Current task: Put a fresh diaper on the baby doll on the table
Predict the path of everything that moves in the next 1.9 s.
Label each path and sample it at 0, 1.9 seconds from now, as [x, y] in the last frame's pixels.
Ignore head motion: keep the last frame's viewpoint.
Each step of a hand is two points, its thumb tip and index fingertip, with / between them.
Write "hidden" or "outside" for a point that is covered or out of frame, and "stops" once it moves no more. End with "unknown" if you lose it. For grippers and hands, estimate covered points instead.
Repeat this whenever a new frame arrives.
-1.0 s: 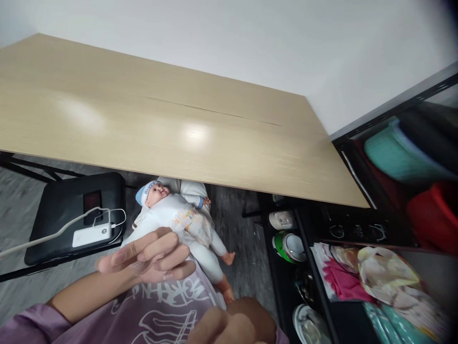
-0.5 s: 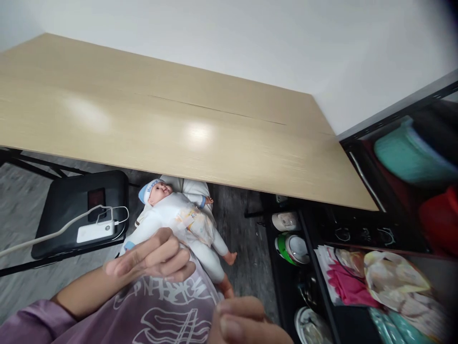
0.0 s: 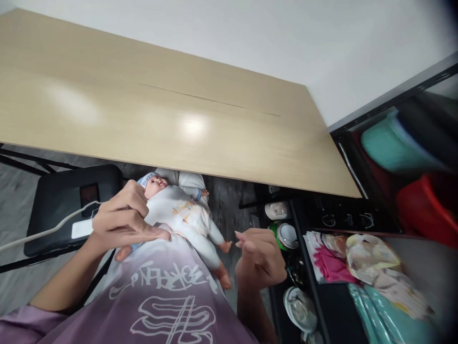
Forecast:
left hand: [165, 243]/[154, 232] [187, 235]/[199, 216]

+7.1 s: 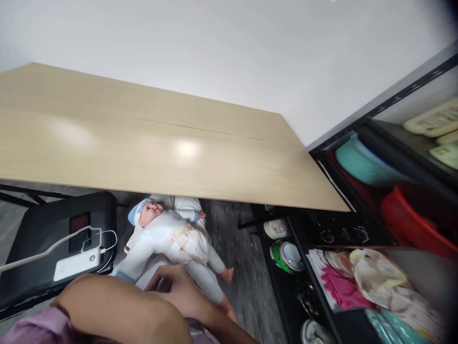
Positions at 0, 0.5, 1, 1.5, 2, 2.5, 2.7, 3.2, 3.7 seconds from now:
white and peach diaper: [188, 243] [188, 243] [188, 243] [192, 244] [189, 242] [216, 262] [221, 258] [207, 254] hidden
right hand: [141, 302]/[144, 296] [141, 296]/[147, 290] [186, 259]/[179, 242] [192, 226]/[191, 224] [194, 216]/[190, 214] [211, 243]/[206, 259] [209, 257]/[210, 265] [203, 269]/[204, 251] unknown

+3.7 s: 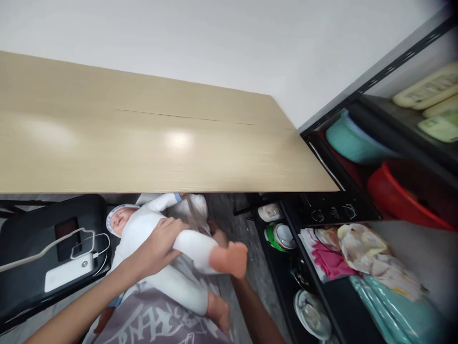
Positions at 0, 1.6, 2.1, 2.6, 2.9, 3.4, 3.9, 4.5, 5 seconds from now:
baby doll in white outfit: [150, 245] [145, 249] [146, 248] [144, 245] [141, 247] [141, 255] [159, 271] [182, 207] [177, 162]
left hand: [180, 244]/[191, 233] [175, 262]/[189, 256] [175, 262]/[189, 253] [186, 269]/[194, 258] [189, 268]/[193, 258] [138, 277]/[138, 257] [127, 250]/[120, 225] [150, 189]/[151, 166] [148, 151]/[143, 145]

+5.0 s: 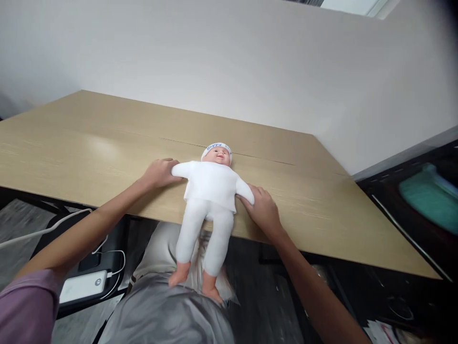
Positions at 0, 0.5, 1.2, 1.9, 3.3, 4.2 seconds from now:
baby doll in white outfit: [210, 196] [215, 158] [213, 144] [212, 139] stops
left hand: [182, 178]/[178, 171] [191, 149]/[184, 142] [187, 141]/[183, 131] [177, 140]/[175, 134] [189, 183]/[180, 191] unknown
right hand: [240, 195]/[243, 186] [235, 156]/[237, 150] [238, 151]/[243, 145] [245, 154]/[248, 149] [233, 180]/[236, 174] [184, 305]/[180, 290]

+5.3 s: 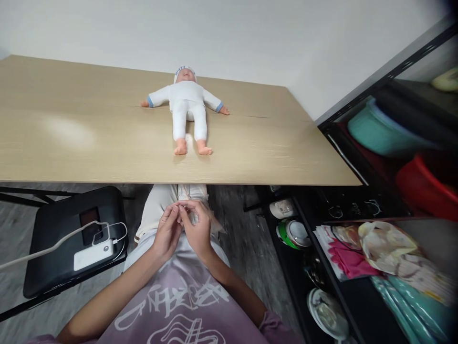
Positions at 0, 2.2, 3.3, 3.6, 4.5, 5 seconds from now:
baby doll in white outfit: [188, 99] [188, 99] [188, 99] [188, 99] [187, 91] [183, 80]
white and peach diaper: [195, 199] [193, 184] [190, 177] [189, 176] [197, 176] [188, 143]
left hand: [178, 206]/[180, 205] [186, 186]/[179, 183] [169, 137]/[175, 128] [175, 145]/[203, 139] [200, 115]/[212, 112] [197, 95]/[205, 89]
right hand: [182, 207]/[179, 204] [207, 189]/[208, 183] [183, 173]/[182, 157] [183, 173]/[180, 157] [182, 158]/[182, 142] [175, 119]/[176, 116]

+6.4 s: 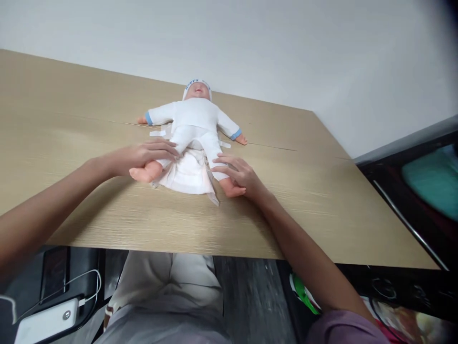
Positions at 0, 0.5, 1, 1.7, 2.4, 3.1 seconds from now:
white and peach diaper: [190, 168] [190, 168] [194, 159] [196, 128] [196, 144] [196, 148]
left hand: [163, 172]/[179, 166] [159, 170]/[180, 171] [185, 174]/[178, 162] [188, 103]/[182, 120] unknown
right hand: [226, 172]/[211, 172] [202, 193]/[200, 169] [217, 160]/[213, 163] unknown

